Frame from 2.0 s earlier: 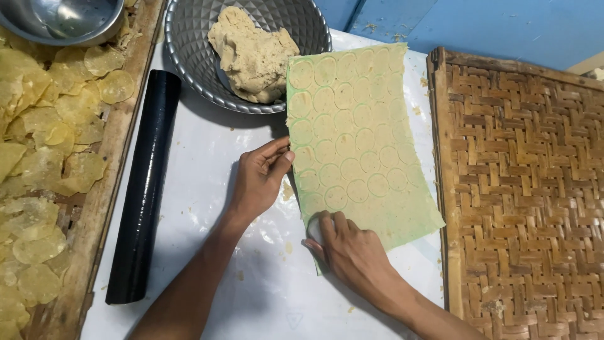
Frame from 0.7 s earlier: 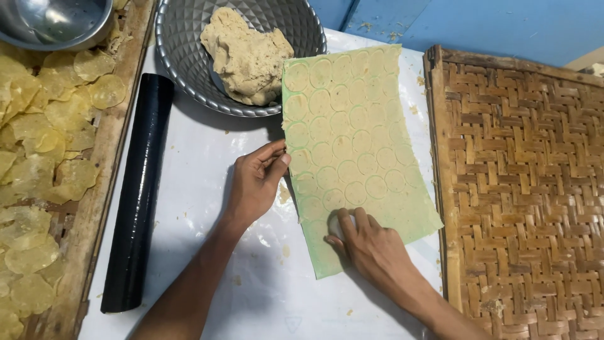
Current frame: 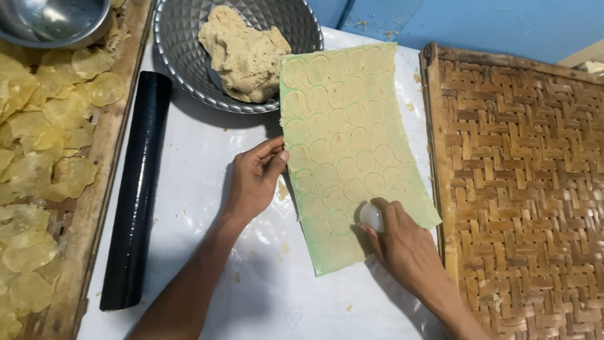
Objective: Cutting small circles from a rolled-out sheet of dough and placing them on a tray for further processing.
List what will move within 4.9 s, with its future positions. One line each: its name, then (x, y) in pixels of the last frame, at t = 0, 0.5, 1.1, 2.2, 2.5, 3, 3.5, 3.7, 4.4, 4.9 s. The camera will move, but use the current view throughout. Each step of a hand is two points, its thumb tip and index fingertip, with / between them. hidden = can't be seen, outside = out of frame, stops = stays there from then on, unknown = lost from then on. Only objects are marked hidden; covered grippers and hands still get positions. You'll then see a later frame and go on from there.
small white round cutter: (372, 216) (362, 213) (359, 212) (378, 210) (369, 206) (365, 206) (400, 209) (394, 208) (389, 210) (418, 213)
left hand: (285, 159)/(290, 139) (287, 157)/(291, 140) (287, 156)/(292, 138) (280, 166)/(287, 151) (280, 167)/(287, 153) (278, 168)/(291, 155) stops
right hand: (362, 225)/(375, 203) (352, 218)/(365, 197) (348, 218)/(363, 200) (368, 221)/(381, 197) (358, 212)/(369, 191) (360, 210)/(371, 196) (395, 217)/(402, 197) (389, 215)/(394, 196) (384, 214)/(392, 203) (418, 221)/(424, 202)

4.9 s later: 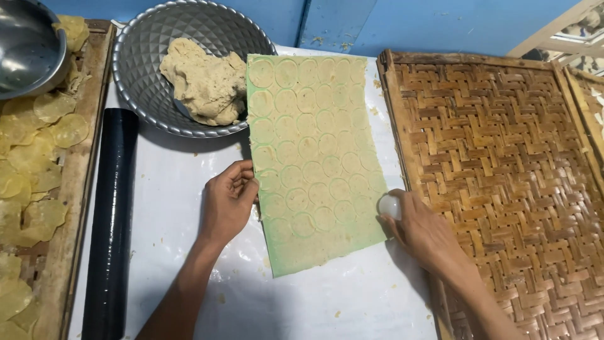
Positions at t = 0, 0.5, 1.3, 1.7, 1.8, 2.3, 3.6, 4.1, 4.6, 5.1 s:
green board with rolled dough sheet: (317, 161) (314, 159) (317, 162) (322, 146) (321, 140) (321, 141) (320, 145) (324, 143) (327, 147) (322, 143)
small white round cutter: (390, 206) (381, 200) (374, 276) (372, 255) (370, 251) (312, 239) (319, 239) (323, 237) (320, 240) (355, 230)
left hand: (250, 185)/(261, 169) (250, 183)/(261, 167) (256, 187)/(260, 171) (262, 194)/(265, 157) (263, 197)/(264, 154) (265, 194)/(264, 154) (266, 198)/(265, 157) (270, 198)/(267, 159) (269, 199)/(267, 161) (265, 186)/(258, 158)
right hand: (390, 214)/(394, 195) (378, 206)/(388, 197) (368, 275)/(372, 261) (366, 256)/(374, 239) (364, 252)/(373, 234) (303, 253)/(320, 224) (314, 248)/(327, 226) (315, 246)/(331, 222) (312, 249)/(328, 225) (347, 242)/(360, 216)

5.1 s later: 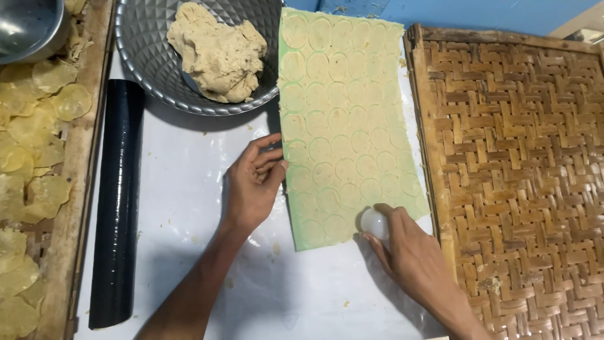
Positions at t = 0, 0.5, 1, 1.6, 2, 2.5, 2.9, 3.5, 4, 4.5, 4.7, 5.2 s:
green board with rolled dough sheet: (348, 127) (346, 126) (346, 128) (343, 130) (345, 131) (344, 130) (345, 130) (344, 131) (341, 132) (346, 140) (339, 154) (343, 165)
small white round cutter: (375, 223) (352, 222) (347, 221) (373, 229) (364, 223) (370, 223) (391, 220) (384, 220) (405, 221) (407, 227) (401, 248) (388, 266)
left hand: (284, 170)/(278, 139) (281, 168)/(276, 138) (281, 168)/(279, 141) (278, 164)/(273, 140) (277, 166)/(273, 141) (277, 167)/(273, 143) (278, 166)/(275, 142) (277, 167)/(273, 143) (278, 167)/(274, 143) (274, 160)/(278, 139) (275, 157)/(279, 141) (273, 159)/(264, 136)
right hand: (366, 235)/(381, 208) (345, 230)/(356, 205) (339, 229)/(355, 207) (367, 238)/(380, 212) (356, 227)/(375, 211) (366, 228)/(378, 212) (384, 227)/(395, 207) (380, 228)/(389, 210) (401, 223)/(414, 210) (403, 232)/(412, 218) (399, 252)/(408, 234) (385, 275)/(394, 250)

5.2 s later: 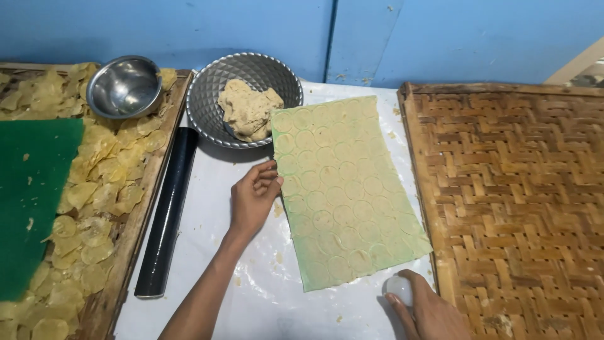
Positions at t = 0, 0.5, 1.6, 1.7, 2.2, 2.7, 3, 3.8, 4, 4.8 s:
green board with rolled dough sheet: (343, 189) (344, 187) (343, 185) (343, 185) (343, 185) (343, 185) (343, 185) (342, 188) (345, 187) (346, 144)
small white round cutter: (398, 289) (400, 294) (399, 294) (400, 295) (400, 293) (399, 293) (402, 292) (414, 267) (443, 243) hidden
left hand: (281, 183)/(276, 166) (272, 166)/(269, 157) (291, 222)/(284, 219) (287, 221)/(283, 223) (291, 244)/(291, 241) (240, 155)/(237, 158) (221, 129)/(229, 114) (285, 181)/(295, 184) (283, 179)/(296, 178) (277, 141)/(287, 135)
right hand: (393, 297)/(406, 275) (393, 300)/(407, 278) (393, 302)/(406, 278) (394, 303)/(407, 278) (393, 301)/(407, 276) (393, 301)/(406, 275) (396, 300)/(409, 277) (405, 272)/(419, 254) (438, 239)/(439, 235) (454, 174)/(451, 163)

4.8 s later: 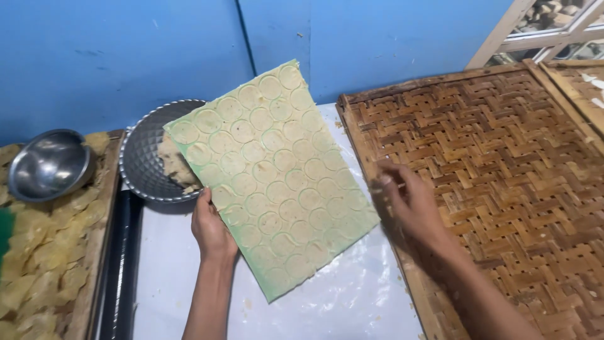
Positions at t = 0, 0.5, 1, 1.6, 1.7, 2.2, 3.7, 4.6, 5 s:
green board with rolled dough sheet: (274, 178) (264, 179) (269, 186) (278, 185) (281, 188) (285, 188) (292, 192) stops
small dough circle: (339, 208) (339, 208) (329, 201) (339, 180) (351, 157) (354, 100) stops
small dough circle: (320, 139) (320, 139) (320, 139) (320, 139) (320, 139) (320, 139) (325, 132) (349, 124) (354, 113)
left hand: (204, 192)/(215, 183) (205, 199)/(216, 189) (210, 200)/(221, 194) (214, 201)/(228, 189) (214, 203)/(230, 192) (216, 203)/(228, 194) (220, 203)/(234, 194) stops
right hand: (377, 183)/(373, 173) (334, 203)/(332, 190) (335, 201)/(336, 196) (347, 178)/(344, 174) (357, 156)/(353, 151) (359, 97)/(359, 94) (326, 136)/(328, 131) (353, 119)/(350, 119) (360, 113)/(360, 110)

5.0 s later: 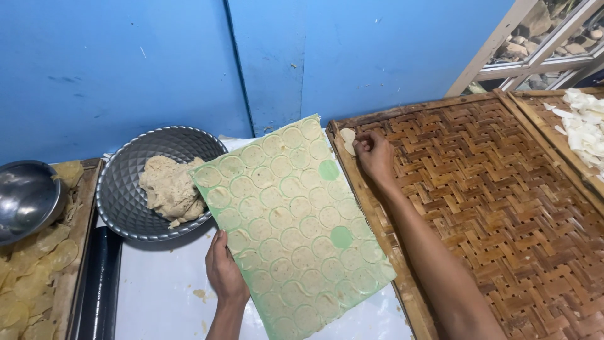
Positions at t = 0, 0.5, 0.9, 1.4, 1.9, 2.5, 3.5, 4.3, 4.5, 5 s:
small dough circle: (320, 197) (320, 197) (320, 197) (318, 196) (317, 201) (355, 172) (355, 162) stops
small dough circle: (300, 206) (300, 206) (300, 206) (300, 206) (300, 206) (300, 206) (300, 206) (296, 211) (313, 191) (360, 182)
right hand: (356, 147)/(356, 144) (354, 150)/(354, 145) (325, 197)/(322, 191) (323, 199)/(321, 192) (327, 198)/(321, 190) (360, 167)/(357, 167) (331, 189)/(327, 184) (297, 218)/(296, 212) (326, 192)/(325, 185) (366, 182)/(366, 179)

